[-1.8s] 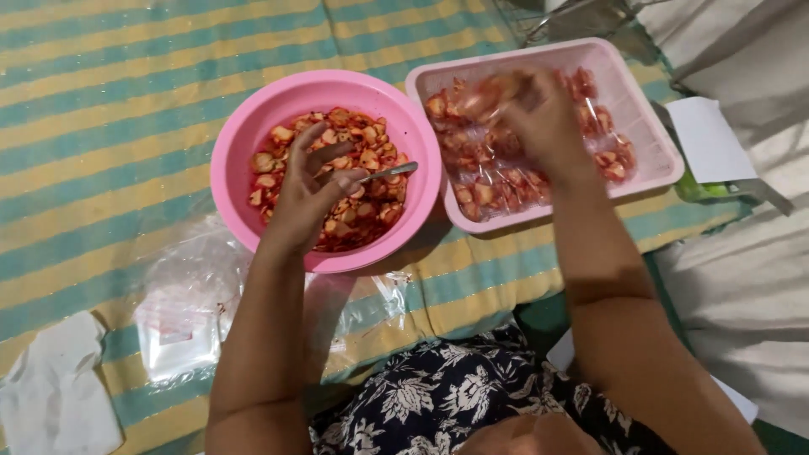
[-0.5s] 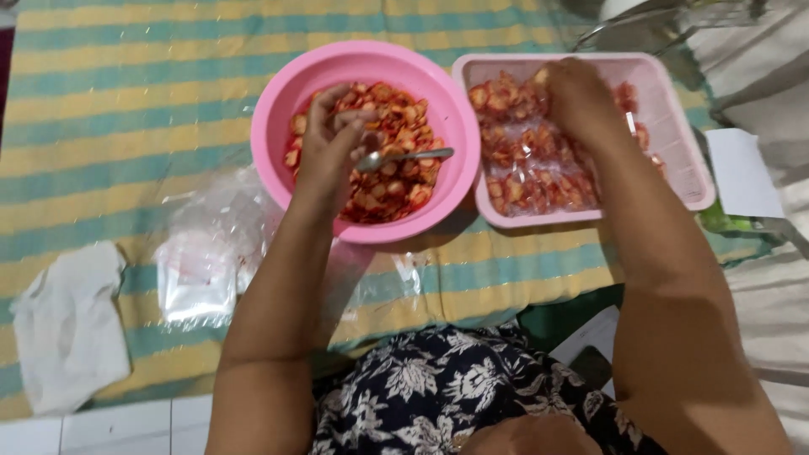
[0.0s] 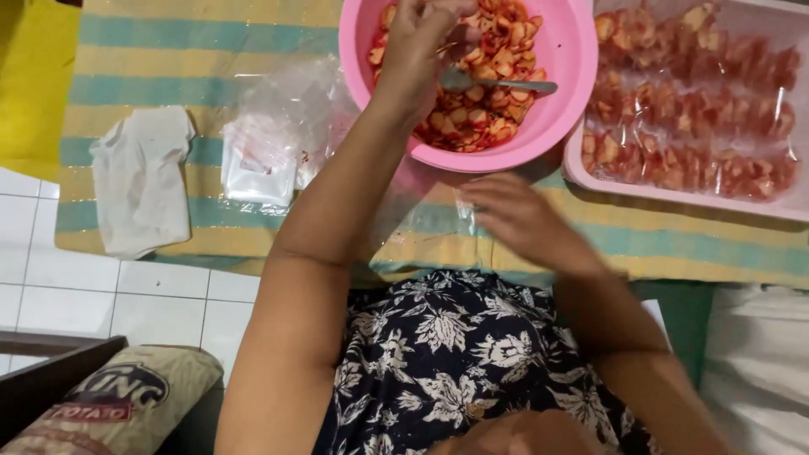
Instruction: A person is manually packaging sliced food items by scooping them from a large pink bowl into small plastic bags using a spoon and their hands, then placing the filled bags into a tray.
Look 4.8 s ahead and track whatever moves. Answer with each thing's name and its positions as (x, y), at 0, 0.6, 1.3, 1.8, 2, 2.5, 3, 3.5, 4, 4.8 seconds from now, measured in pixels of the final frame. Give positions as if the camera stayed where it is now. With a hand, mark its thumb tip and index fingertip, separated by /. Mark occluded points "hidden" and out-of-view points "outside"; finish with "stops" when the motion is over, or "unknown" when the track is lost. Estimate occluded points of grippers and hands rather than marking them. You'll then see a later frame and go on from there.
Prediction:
small clear plastic bag: (436, 217) (436, 217) (435, 211) (521, 98) (526, 61) (495, 4) (484, 24) (477, 33) (490, 27) (498, 43)
left hand: (454, 12)/outside (460, 1)/outside (462, 2)/outside outside/(515, 19) (512, 40)/(519, 34) (490, 14)/(488, 21) (488, 12)/(481, 22) outside/(472, 16) (492, 7)/outside outside
right hand: (477, 214)/(458, 193) (435, 212)/(424, 201) (475, 194)/(471, 186) (570, 112)/(564, 109) (574, 59)/(571, 59) (529, 59)/(538, 14) (538, 66)/(546, 15) (529, 69)/(534, 41) (547, 57)/(545, 16) (582, 62)/(528, 17)

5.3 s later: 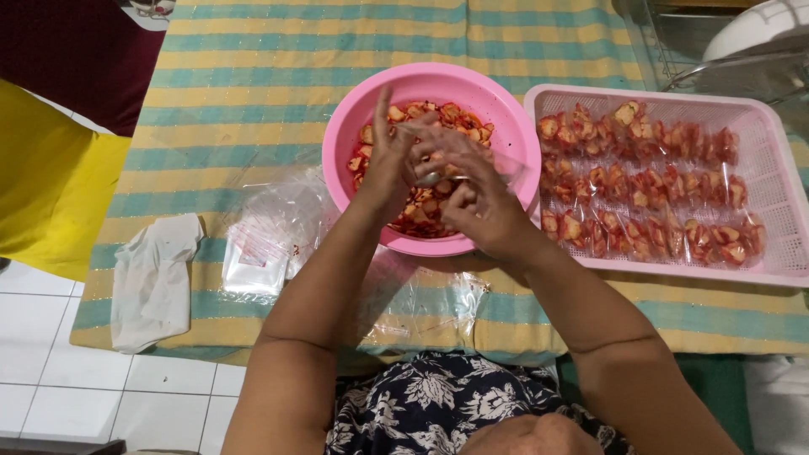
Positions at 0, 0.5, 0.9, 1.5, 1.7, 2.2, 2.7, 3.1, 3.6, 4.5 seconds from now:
small clear plastic bag: (458, 154) (458, 172) (454, 172) (459, 179) (461, 180) (456, 177) (447, 170) (406, 145) (397, 135) (398, 135)
left hand: (403, 124)/(387, 89) (424, 146)/(445, 131) (418, 140)/(424, 105) (436, 153)/(436, 111) (438, 152)/(413, 100) (423, 148)/(428, 108) (437, 150)/(436, 120) (390, 116)/(388, 103) (369, 117)/(373, 110) (372, 117)/(372, 109)
right hand: (448, 218)/(451, 156) (438, 202)/(426, 164) (431, 205)/(418, 175) (440, 203)/(424, 181) (438, 206)/(421, 177) (436, 206)/(423, 183) (439, 214)/(426, 177) (458, 201)/(445, 177) (479, 194)/(476, 186) (464, 191)/(446, 192)

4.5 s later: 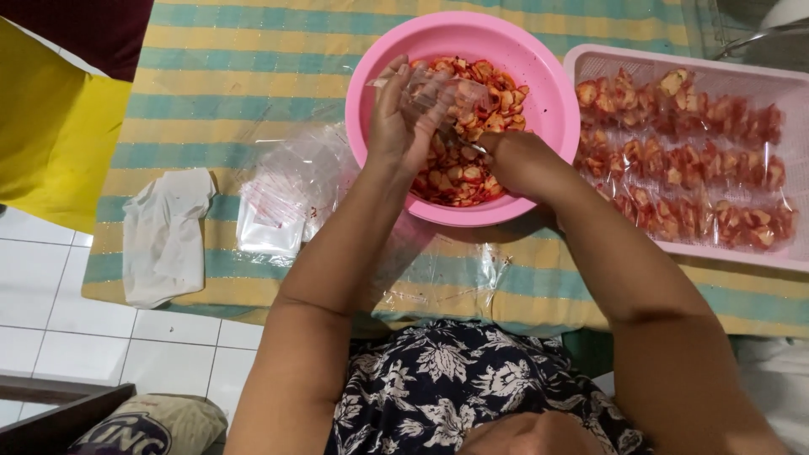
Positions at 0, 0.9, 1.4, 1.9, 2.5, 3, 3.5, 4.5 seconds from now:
small clear plastic bag: (434, 92) (435, 91) (434, 90) (433, 89) (430, 87) (425, 86) (413, 81) (411, 83)
metal spoon: (470, 145) (466, 169) (479, 175) (473, 181) (517, 117) (459, 72) (523, 65) (452, 136)
left hand: (407, 70)/(406, 61) (407, 70)/(406, 60) (406, 70)/(405, 59) (402, 70)/(401, 58) (391, 68)/(393, 62) (394, 71)/(409, 66) (372, 71)/(387, 65) (368, 69)/(390, 62)
right hand: (500, 159)/(477, 159) (485, 171)/(467, 165) (514, 171)/(505, 190) (508, 178)/(489, 179) (562, 116)/(543, 115) (509, 81)/(516, 90) (556, 70)/(559, 88) (481, 139)/(468, 136)

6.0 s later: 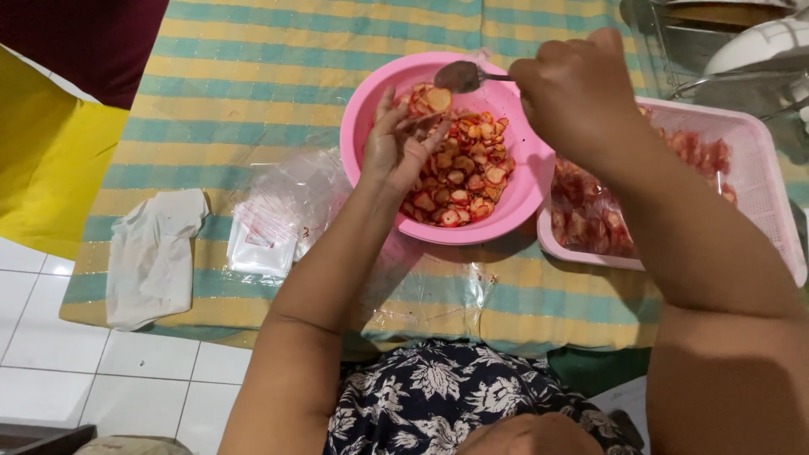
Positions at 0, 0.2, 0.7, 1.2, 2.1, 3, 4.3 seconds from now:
small clear plastic bag: (432, 97) (429, 100) (430, 102) (428, 98) (411, 95) (419, 95) (429, 99)
metal spoon: (480, 77) (482, 94) (479, 99) (481, 90) (486, 154) (517, 121) (469, 168)
left hand: (410, 110)/(391, 85) (415, 118)/(392, 84) (427, 112)/(416, 86) (425, 109)/(415, 90) (378, 96)/(398, 92) (390, 99)/(393, 91) (395, 98)/(408, 93)
right hand: (551, 82)/(545, 103) (535, 86)/(532, 117) (533, 95)/(546, 128) (524, 90)/(522, 108) (522, 158)/(524, 170) (553, 129)/(543, 124) (494, 173)/(488, 172)

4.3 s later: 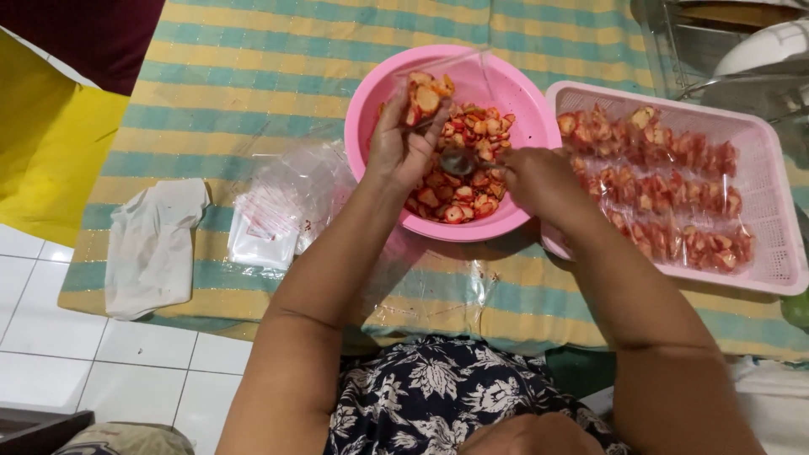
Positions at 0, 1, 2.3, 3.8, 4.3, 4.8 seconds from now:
small clear plastic bag: (437, 91) (493, 141) (491, 159) (494, 144) (501, 143) (478, 128)
metal spoon: (475, 163) (531, 163) stops
left hand: (403, 89)/(416, 85) (461, 111)/(471, 103) (482, 145)/(485, 131) (460, 120)/(458, 120) (482, 153)/(470, 151) (477, 145)/(465, 143)
right hand: (502, 169)/(495, 168) (514, 130)/(512, 124) (510, 143)/(510, 131) (538, 145)/(524, 145) (538, 136)/(528, 142) (473, 170)/(481, 126)

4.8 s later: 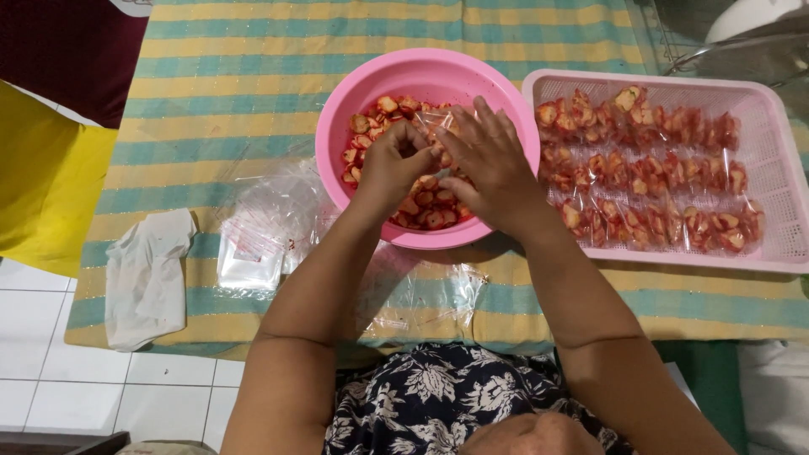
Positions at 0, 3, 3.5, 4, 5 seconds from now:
small clear plastic bag: hidden (427, 269) (427, 269) (459, 265) (489, 145)
right hand: (439, 176)/(436, 132) (443, 279)/(439, 274) (451, 264)/(445, 259) (503, 257)/(498, 251) (517, 144)/(512, 116)

